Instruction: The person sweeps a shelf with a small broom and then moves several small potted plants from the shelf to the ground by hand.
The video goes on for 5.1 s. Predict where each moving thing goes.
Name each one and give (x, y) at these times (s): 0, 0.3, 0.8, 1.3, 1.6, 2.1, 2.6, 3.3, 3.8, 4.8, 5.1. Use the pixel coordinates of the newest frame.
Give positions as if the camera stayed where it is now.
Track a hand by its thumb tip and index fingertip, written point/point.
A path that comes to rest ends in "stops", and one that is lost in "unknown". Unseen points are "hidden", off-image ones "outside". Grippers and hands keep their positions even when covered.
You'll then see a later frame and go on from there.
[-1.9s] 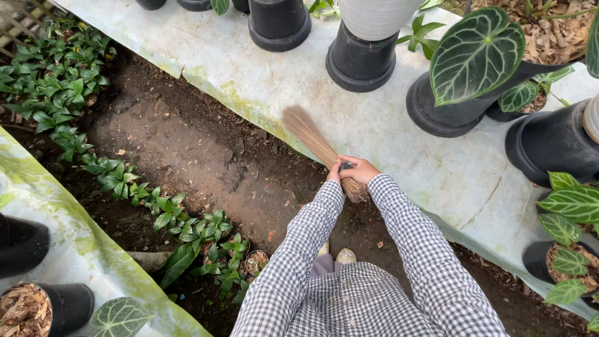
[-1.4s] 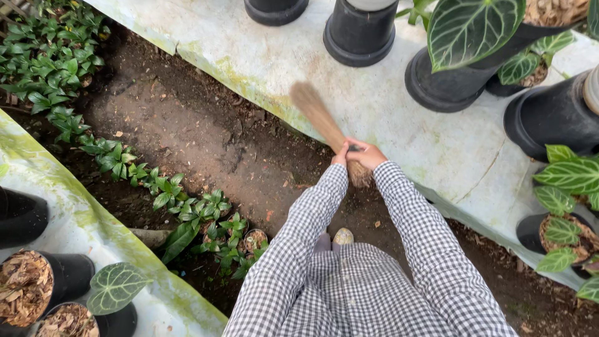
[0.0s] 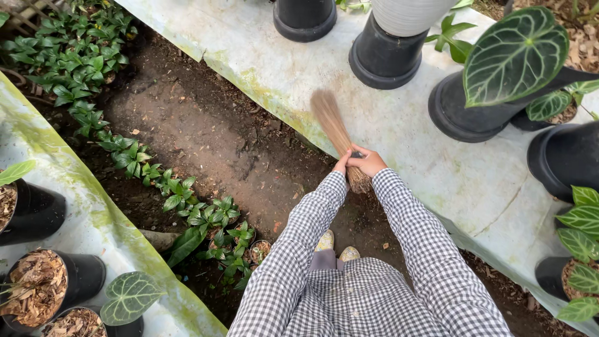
small stick broom: (340, 140) (331, 124) (321, 122) (325, 138) (369, 144) (405, 138) (402, 118) stops
left hand: (348, 148)/(354, 154) (339, 137)/(346, 144) (327, 135)/(333, 143) (342, 145)/(344, 154) (384, 155)/(382, 162) (409, 157)/(400, 162) (386, 142)/(383, 145) (376, 138)/(375, 137) (395, 118)/(398, 116) (493, 152)/(502, 151) (550, 187)/(559, 186)
right hand: (347, 161)/(351, 143) (341, 148)/(344, 129) (329, 143)/(332, 125) (345, 160)/(343, 140) (382, 173)/(385, 153) (398, 167)/(414, 153) (376, 140)/(399, 131) (375, 145)/(392, 140) (413, 134)/(427, 129) (553, 226)/(573, 219) outside

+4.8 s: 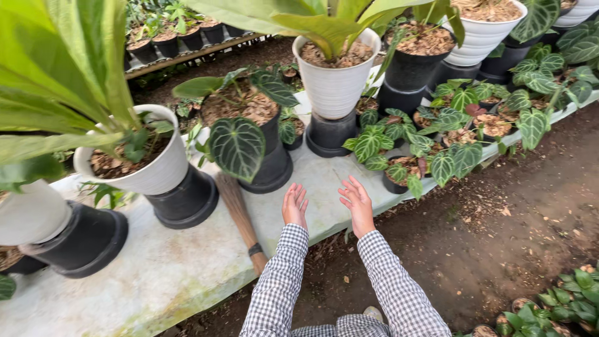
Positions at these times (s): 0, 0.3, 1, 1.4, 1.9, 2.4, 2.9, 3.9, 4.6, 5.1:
small black potted plant with veined green leaves and one red leaf: (402, 174) (402, 174) (402, 174) (402, 174) (400, 176) (398, 176) (405, 171) (482, 144) outside outside
left hand: (290, 190)/(294, 183) (328, 172)/(332, 166) (375, 155)/(377, 152) (373, 164)/(371, 163) (377, 178)/(375, 179) (380, 174)/(376, 177) (380, 170)/(380, 173) (461, 125)/(461, 130) outside/(593, 122) outside
right hand: (348, 188)/(350, 175) (393, 170)/(393, 158) (454, 157)/(457, 148) (448, 162)/(448, 155) (426, 176)/(425, 173) (419, 179)/(421, 174) (429, 173)/(432, 167) (516, 156)/(522, 147) outside outside

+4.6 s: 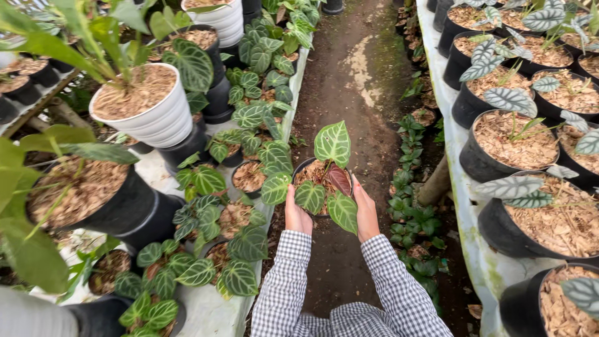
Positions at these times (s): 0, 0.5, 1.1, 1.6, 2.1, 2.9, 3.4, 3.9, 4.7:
small black potted plant with veined green leaves and one red leaf: (322, 184) (341, 115) (350, 52) (362, 14) outside outside outside outside outside
left hand: (290, 186)/(297, 180) (316, 106)/(322, 112) (329, 50)/(330, 61) (344, 12)/(342, 23) outside outside outside outside outside
right hand: (358, 185)/(352, 175) (371, 110)/(366, 108) (375, 44)/(371, 46) (386, 1)/(381, 5) outside outside outside outside outside

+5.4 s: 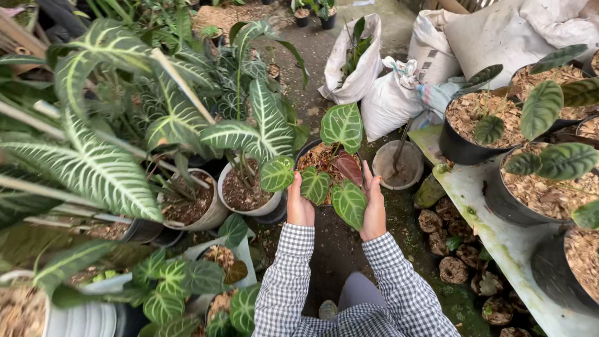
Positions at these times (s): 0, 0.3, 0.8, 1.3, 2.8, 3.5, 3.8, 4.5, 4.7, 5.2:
small black potted plant with veined green leaves and one red leaf: (328, 170) (334, 113) (326, 33) outside outside outside outside outside outside outside
left hand: (296, 176)/(294, 169) (308, 117)/(309, 120) (311, 45)/(302, 65) (285, 10)/(280, 11) outside outside outside outside outside outside
right hand: (379, 176)/(365, 160) (375, 107)/(362, 101) (360, 18)/(350, 23) outside outside outside outside outside outside outside

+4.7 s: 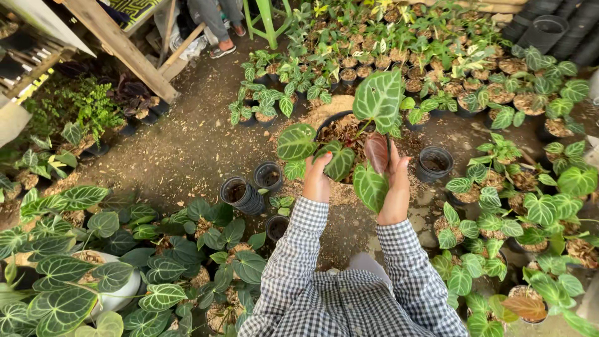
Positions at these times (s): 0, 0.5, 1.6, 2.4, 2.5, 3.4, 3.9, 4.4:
small black potted plant with veined green leaves and one red leaf: (350, 145) (376, 53) outside (536, 22) (522, 40) (471, 109) (467, 113) (466, 112)
left hand: (332, 161)/(328, 148) (343, 93)/(335, 90) (440, 22)/(434, 29) (481, 62)/(474, 72) (475, 74)/(471, 81) (456, 117)/(445, 119) (449, 115)/(445, 118) (447, 112)/(441, 116)
right hand: (410, 158)/(392, 141) (425, 59)/(405, 56) outside (551, 51)/(540, 54) (538, 67)/(529, 68) (481, 126)/(476, 128) (474, 130)/(469, 131) (471, 130)/(467, 130)

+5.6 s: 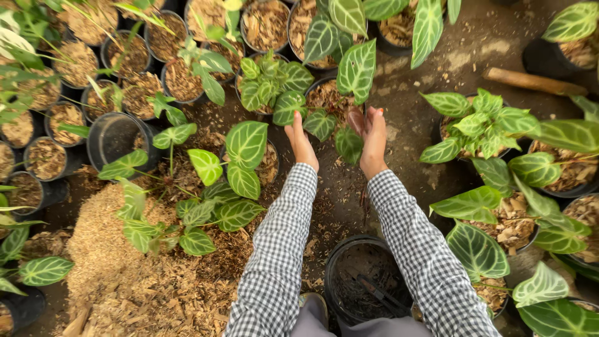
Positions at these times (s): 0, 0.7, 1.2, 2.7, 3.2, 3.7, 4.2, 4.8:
left hand: (296, 116)/(284, 118) (183, 155)/(225, 140) unknown
right hand: (382, 113)/(370, 109) (465, 128)/(417, 119) unknown

